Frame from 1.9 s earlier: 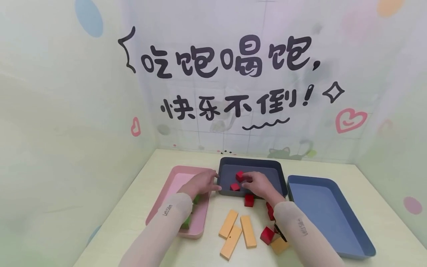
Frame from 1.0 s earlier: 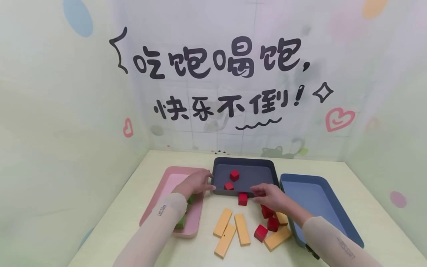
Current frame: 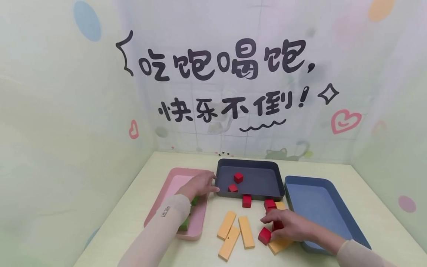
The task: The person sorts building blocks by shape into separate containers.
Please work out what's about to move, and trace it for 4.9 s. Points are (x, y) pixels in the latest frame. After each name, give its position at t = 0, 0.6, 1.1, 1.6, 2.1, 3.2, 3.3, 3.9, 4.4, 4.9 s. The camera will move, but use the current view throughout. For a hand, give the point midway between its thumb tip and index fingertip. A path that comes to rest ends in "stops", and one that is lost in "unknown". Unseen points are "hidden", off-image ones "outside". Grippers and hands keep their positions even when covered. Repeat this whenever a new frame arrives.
red cube: (265, 236) (262, 233) (261, 232) (257, 224) (256, 207) (257, 179) (256, 178) (247, 178) (242, 180) (242, 185)
right hand: (258, 229) (253, 232) (253, 232) (249, 223) (249, 206) (249, 178) (249, 177) (240, 178) (236, 179) (240, 176)

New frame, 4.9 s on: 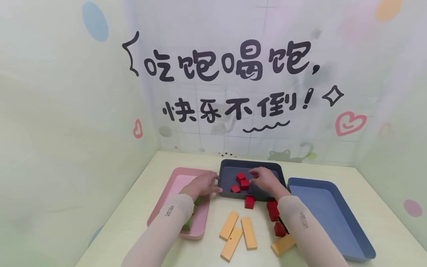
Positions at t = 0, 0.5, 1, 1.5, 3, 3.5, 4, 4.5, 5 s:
red cube: (280, 229) (280, 229) (280, 229) (280, 229) (272, 223) (272, 210) (268, 188) (266, 176) (262, 178)
right hand: (243, 177) (251, 176) (263, 186) (273, 217) (264, 221) (263, 208) (260, 187) (258, 175) (254, 178)

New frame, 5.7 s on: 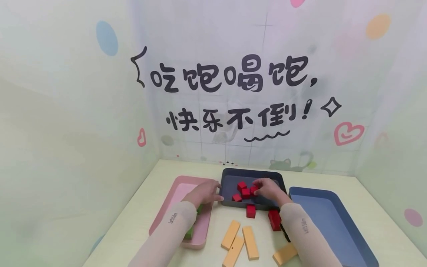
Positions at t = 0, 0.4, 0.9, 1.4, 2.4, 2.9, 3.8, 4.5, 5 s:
red cube: (251, 211) (251, 211) (251, 211) (251, 211) (251, 211) (248, 212) (245, 216) (246, 202) (255, 190)
right hand: (248, 189) (251, 185) (252, 184) (253, 186) (248, 214) (243, 214) (238, 215) (240, 201) (248, 190)

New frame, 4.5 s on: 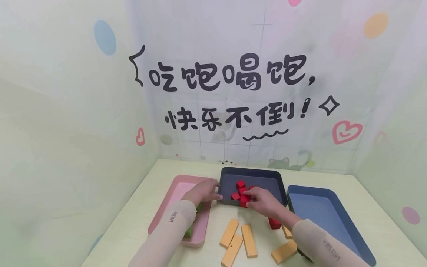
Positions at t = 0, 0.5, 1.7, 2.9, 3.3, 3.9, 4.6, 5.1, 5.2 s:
red cube: (245, 200) (253, 189) (265, 188) (262, 192) stops
red cube: (275, 224) (275, 224) (275, 224) (275, 224) (275, 224) (271, 226) (268, 226) stops
right hand: (238, 199) (247, 188) (260, 187) (268, 198) (269, 215) (263, 219) (262, 226) stops

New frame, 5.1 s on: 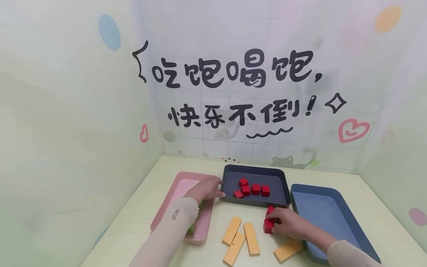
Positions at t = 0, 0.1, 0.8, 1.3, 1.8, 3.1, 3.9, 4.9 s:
red cube: (269, 226) (268, 225) (270, 206) (277, 192) (279, 188) (272, 194) stops
right hand: (262, 224) (262, 223) (263, 206) (270, 191) (273, 187) (269, 188) (268, 208) (263, 213)

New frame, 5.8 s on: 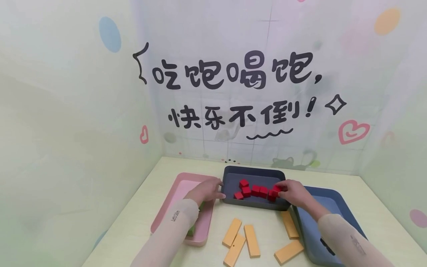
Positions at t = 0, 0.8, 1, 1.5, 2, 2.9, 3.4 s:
right hand: (271, 190) (276, 189) (274, 190) (268, 188) (281, 185) (330, 203) (339, 232)

